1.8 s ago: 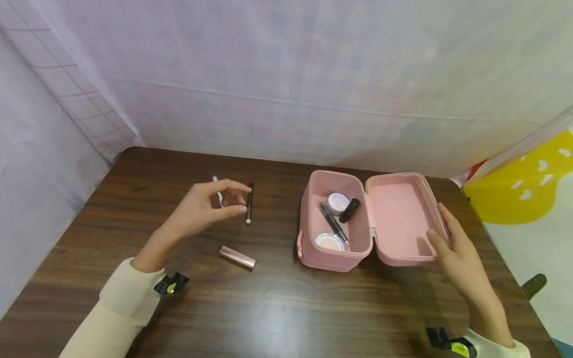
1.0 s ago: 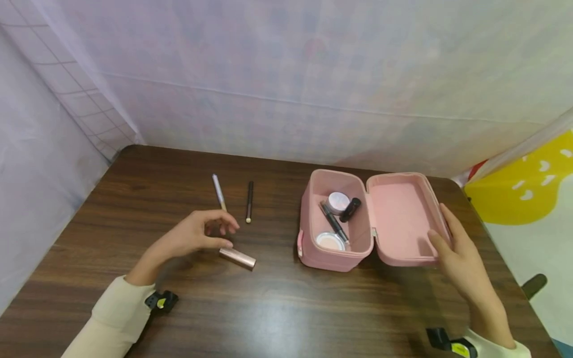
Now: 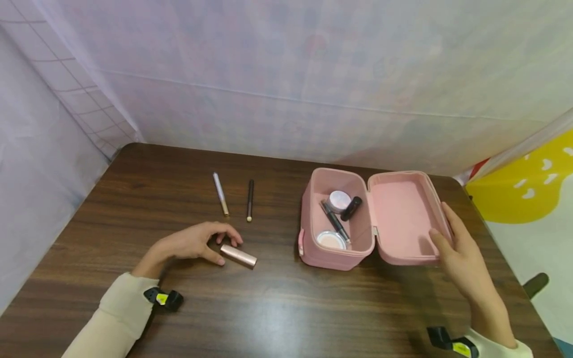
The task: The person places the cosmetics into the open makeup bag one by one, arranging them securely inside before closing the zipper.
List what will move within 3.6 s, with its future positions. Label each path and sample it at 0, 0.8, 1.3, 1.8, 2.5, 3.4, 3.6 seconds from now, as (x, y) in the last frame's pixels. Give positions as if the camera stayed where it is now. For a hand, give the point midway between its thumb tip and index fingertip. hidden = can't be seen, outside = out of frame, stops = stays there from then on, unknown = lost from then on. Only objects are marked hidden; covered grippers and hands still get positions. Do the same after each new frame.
rose-gold lipstick tube: (238, 256) (238, 256) (238, 255) (242, 258) (260, 244) (293, 214) (304, 211)
left hand: (243, 250) (244, 252) (245, 252) (248, 254) (263, 242) (296, 214) (303, 210)

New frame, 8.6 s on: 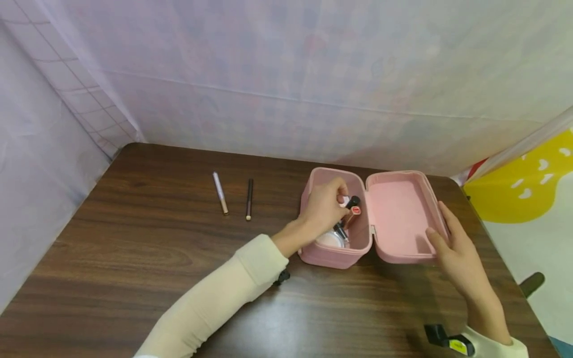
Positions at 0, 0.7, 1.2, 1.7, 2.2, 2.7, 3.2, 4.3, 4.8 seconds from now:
left hand: (353, 203) (312, 200) (279, 187) (253, 172) (232, 173) (230, 179) (227, 182) (222, 197) (222, 199)

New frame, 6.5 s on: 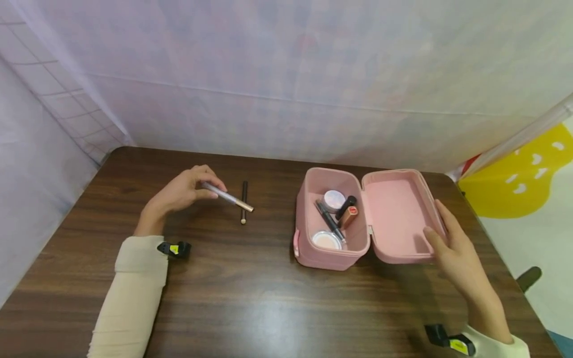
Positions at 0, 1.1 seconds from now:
pale lavender makeup brush with gold tip: (228, 197) (286, 184)
left hand: (231, 193) (285, 177)

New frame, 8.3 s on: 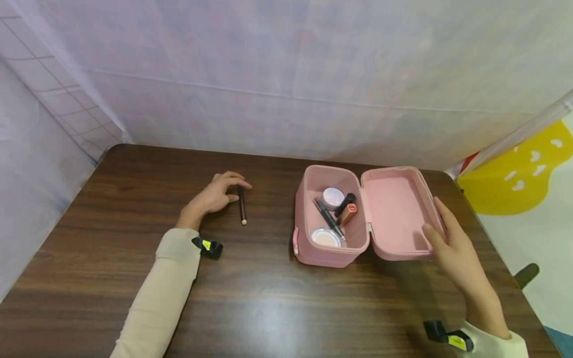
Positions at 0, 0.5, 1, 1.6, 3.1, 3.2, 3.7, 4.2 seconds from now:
black makeup brush with cream tip: hidden (244, 211) (244, 216) (243, 216) (251, 204) (253, 204) (267, 202) (288, 195)

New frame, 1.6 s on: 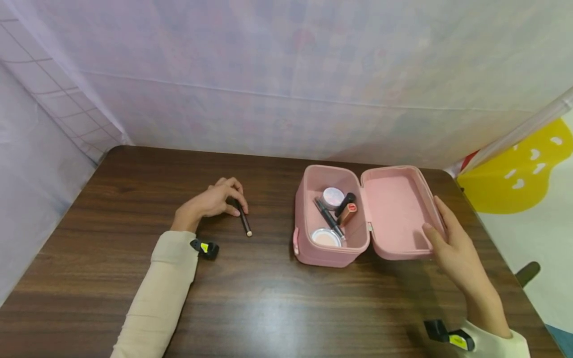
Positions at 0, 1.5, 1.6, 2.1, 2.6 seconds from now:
black makeup brush with cream tip: (244, 217) (251, 205) (253, 205) (267, 203) (287, 195)
left hand: (253, 213) (260, 201) (261, 200) (274, 198) (292, 188)

